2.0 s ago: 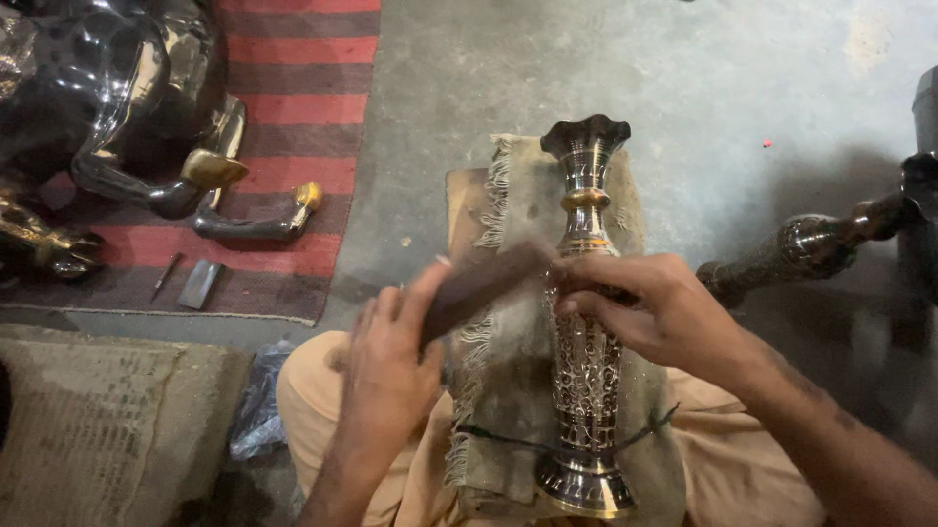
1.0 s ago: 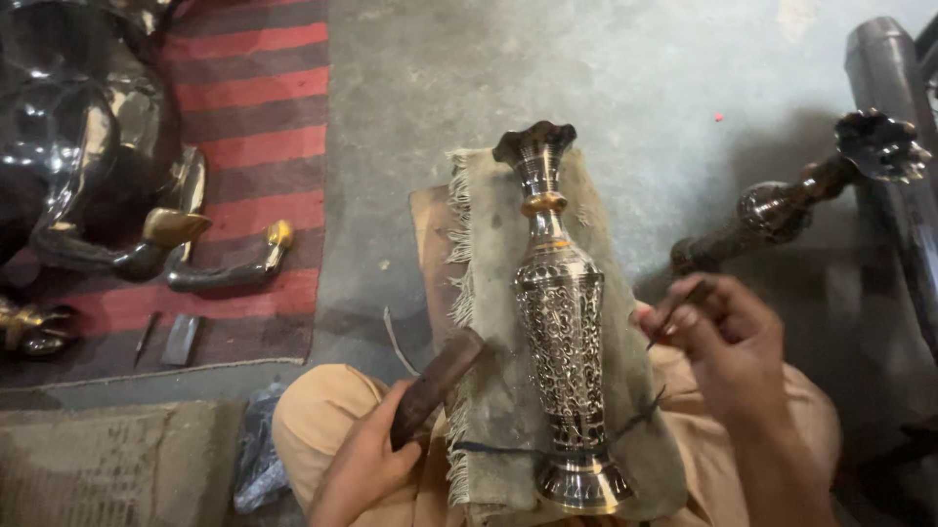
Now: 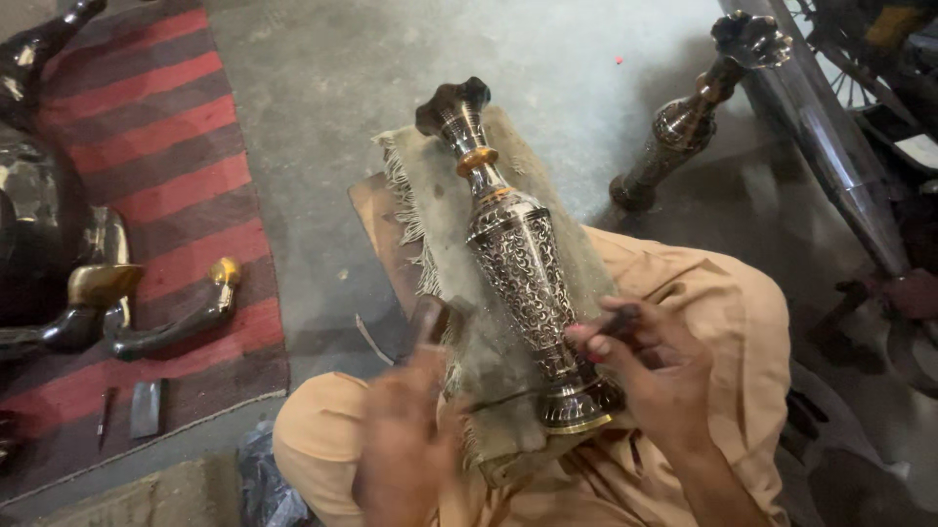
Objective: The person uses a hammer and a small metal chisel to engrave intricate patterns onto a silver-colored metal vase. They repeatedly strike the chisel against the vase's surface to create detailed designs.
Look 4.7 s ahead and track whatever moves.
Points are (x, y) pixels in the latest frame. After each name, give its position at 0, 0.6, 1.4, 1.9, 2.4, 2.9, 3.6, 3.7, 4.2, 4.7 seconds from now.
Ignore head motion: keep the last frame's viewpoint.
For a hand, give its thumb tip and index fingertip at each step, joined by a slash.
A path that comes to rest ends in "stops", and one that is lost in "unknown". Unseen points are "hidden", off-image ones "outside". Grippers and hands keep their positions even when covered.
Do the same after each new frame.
dark wooden mallet stick: (410, 373) (432, 400) (430, 380) (411, 387) (431, 362) (455, 342) (468, 329) (482, 313) (442, 339) (483, 327)
small metal chisel: (604, 329) (559, 345) hidden hidden hidden hidden hidden hidden hidden hidden
left hand: (469, 411)/(444, 356) (445, 442)/(415, 373) (409, 412)/(414, 335) (401, 398)/(418, 329) (400, 382)/(413, 312) (404, 373)/(430, 305) (426, 374)/(442, 291) (440, 370)/(442, 281) (419, 361)/(452, 290) (417, 351)/(447, 283)
right hand: (599, 337)/(606, 310) (564, 357)/(558, 331) (558, 361)/(549, 334) (562, 361)/(552, 334) (562, 356)/(552, 332) (573, 351)/(572, 326) (583, 360)/(595, 334) (582, 361)/(592, 338) (579, 360)/(583, 335) (580, 361)/(578, 342)

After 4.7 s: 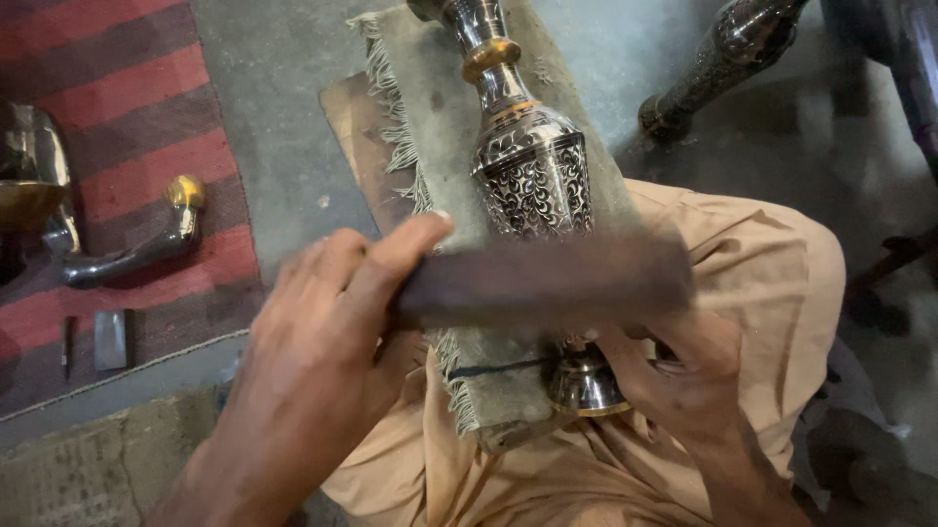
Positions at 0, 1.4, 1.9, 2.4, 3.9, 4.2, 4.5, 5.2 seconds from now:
dark wooden mallet stick: (484, 287) (480, 272) (430, 280) (492, 265) (366, 247) (367, 309) (384, 358) (384, 358)
small metal chisel: hidden (625, 311) hidden hidden (591, 294) (651, 273) (654, 289) (622, 311)
left hand: (396, 309)/(436, 222) (406, 322)/(437, 220) (396, 297)/(466, 206) (407, 279)/(472, 204) (338, 261)/(426, 192) (371, 361)/(356, 275) (468, 387)/(460, 330) (586, 409)/(591, 400)
right hand: (599, 324)/(599, 301) (595, 320)/(601, 288) (588, 324)/(594, 306) (587, 326)/(587, 307) (594, 305)/(590, 287) (654, 274)/(653, 246) (657, 282)/(661, 251) (623, 307)/(628, 275)

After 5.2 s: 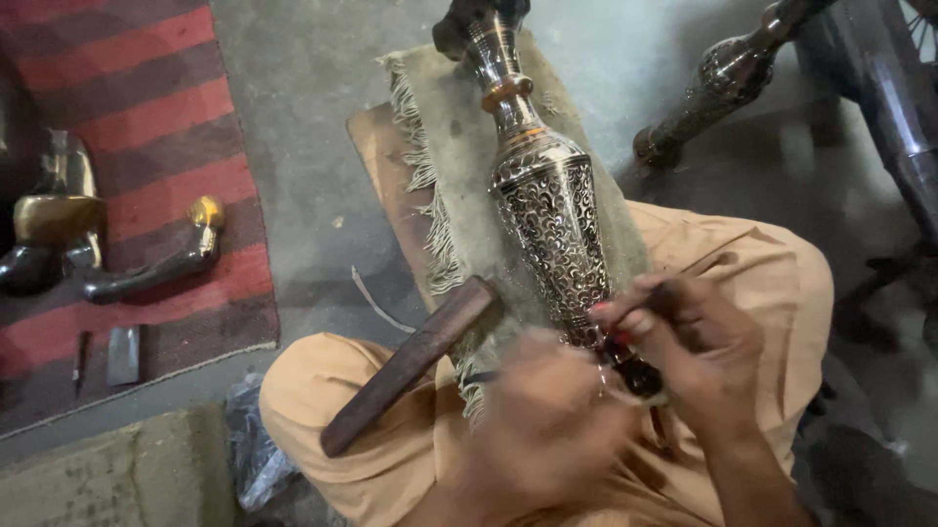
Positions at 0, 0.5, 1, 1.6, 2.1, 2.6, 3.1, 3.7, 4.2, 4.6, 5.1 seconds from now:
dark wooden mallet stick: (409, 365) (430, 346) (444, 361) (451, 366) (439, 368) (447, 349) (467, 330) (477, 333) (499, 323) (458, 334) (473, 323)
small metal chisel: (633, 316) (610, 323) hidden hidden hidden hidden hidden (644, 309) hidden hidden hidden
left hand: (602, 410)/(607, 401) (436, 401)/(413, 340) (409, 382)/(420, 314) (425, 383)/(432, 313) (426, 383)/(434, 313) (412, 361)/(427, 293) (421, 366)/(416, 277) (437, 380)/(432, 295) (443, 356)/(468, 256) (422, 343)/(483, 268) (422, 327)/(470, 258)
right hand: (633, 313)/(638, 283) (601, 331)/(601, 301) (614, 331)/(615, 299) (622, 337)/(619, 299) (627, 333)/(628, 299) (625, 329)/(619, 294) (623, 324)/(623, 288) (637, 324)/(647, 290) (626, 328)/(639, 305) (631, 332)/(631, 315) (629, 335)/(634, 313)

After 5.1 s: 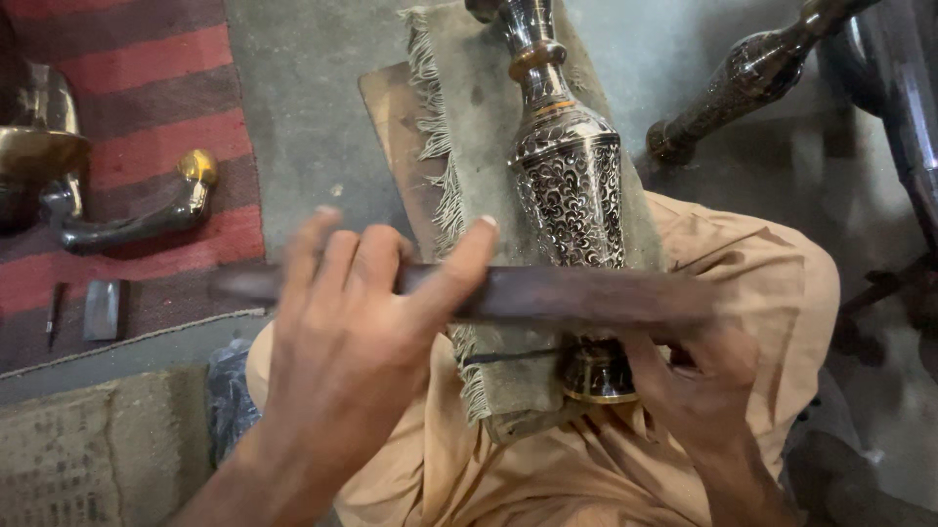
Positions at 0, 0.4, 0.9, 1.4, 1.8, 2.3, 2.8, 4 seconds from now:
dark wooden mallet stick: (476, 294) (470, 283) (469, 269) (412, 308) (420, 339) (420, 339) (414, 340) (436, 314)
small metal chisel: hidden hidden hidden (684, 286) (691, 281) (697, 294) (628, 299) hidden
left hand: (419, 296)/(478, 226) (424, 289)/(482, 218) (440, 277)/(522, 209) (390, 364)/(395, 276) (597, 402)/(610, 366) (676, 414)/(682, 403) (427, 372)/(414, 320) (422, 319)/(482, 239)
right hand: (627, 325)/(634, 303) (627, 320)/(629, 300) (628, 323)/(629, 302) (696, 275)/(695, 257) (703, 272)/(708, 246) (707, 284)/(715, 263) (616, 308)/(622, 279) (625, 314)/(639, 281)

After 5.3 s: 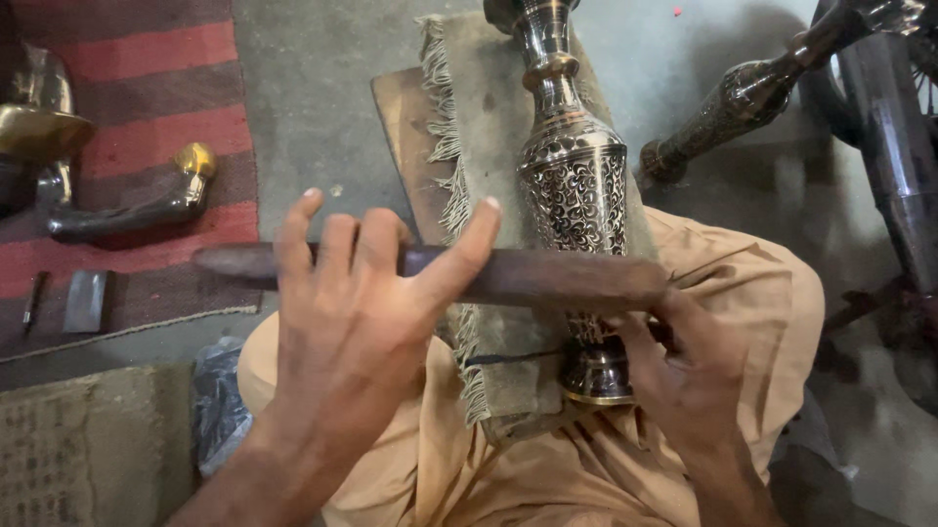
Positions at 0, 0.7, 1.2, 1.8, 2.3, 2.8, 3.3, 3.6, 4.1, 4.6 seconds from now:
dark wooden mallet stick: (437, 274) (476, 288) (467, 327) (439, 326) (470, 305) (436, 299) (437, 293) (491, 289) (513, 278) (483, 283)
small metal chisel: hidden hidden (609, 305) hidden hidden hidden hidden (629, 296) hidden hidden
left hand: (421, 269)/(493, 205) (421, 332)/(457, 237) (441, 376)/(443, 284) (433, 353)/(444, 266) (430, 348)/(444, 259) (408, 320)/(451, 239) (405, 312)/(456, 237) (440, 346)/(458, 245) (436, 321)/(489, 222) (427, 302)/(484, 220)
right hand: (628, 316)/(632, 289) (640, 297)/(644, 270) (612, 319)/(611, 276) (613, 323)/(616, 287) (615, 324)/(616, 288) (618, 317)/(617, 281) (607, 313)/(612, 284) (623, 311)/(629, 278) (621, 319)/(625, 293) (621, 320)/(623, 296)

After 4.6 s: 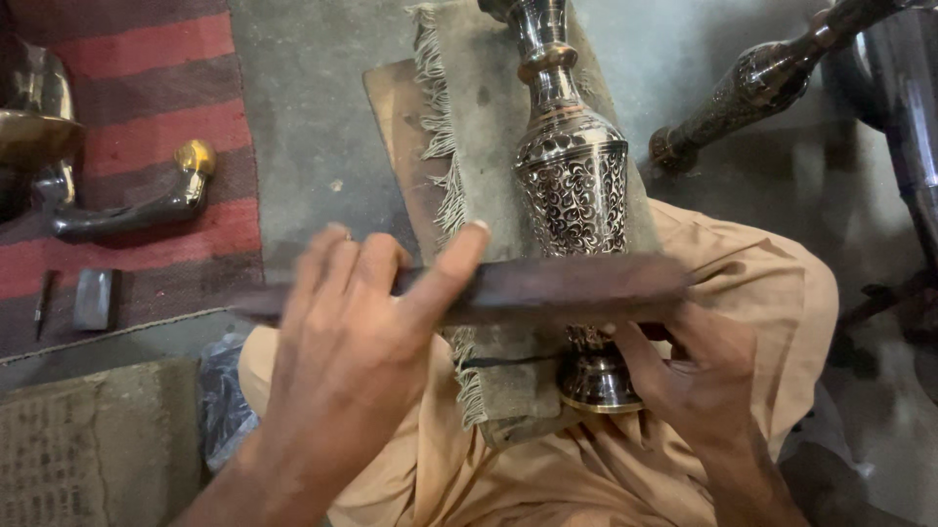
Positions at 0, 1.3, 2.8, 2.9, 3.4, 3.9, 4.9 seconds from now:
dark wooden mallet stick: (469, 294) (442, 259) (465, 266) (516, 255) (442, 243) (473, 239) (526, 256)
left hand: (416, 310)/(471, 228) (416, 266)/(499, 198) (429, 285)/(506, 201) (446, 294)/(509, 194) (418, 265)/(498, 186) (440, 257)/(538, 162) (471, 308)/(530, 185)
right hand: (622, 322)/(623, 298) (616, 316)/(615, 292) (611, 322)/(605, 308) (610, 322)/(602, 311) (608, 322)/(602, 307) (608, 320)/(608, 290) (602, 324)/(609, 291)

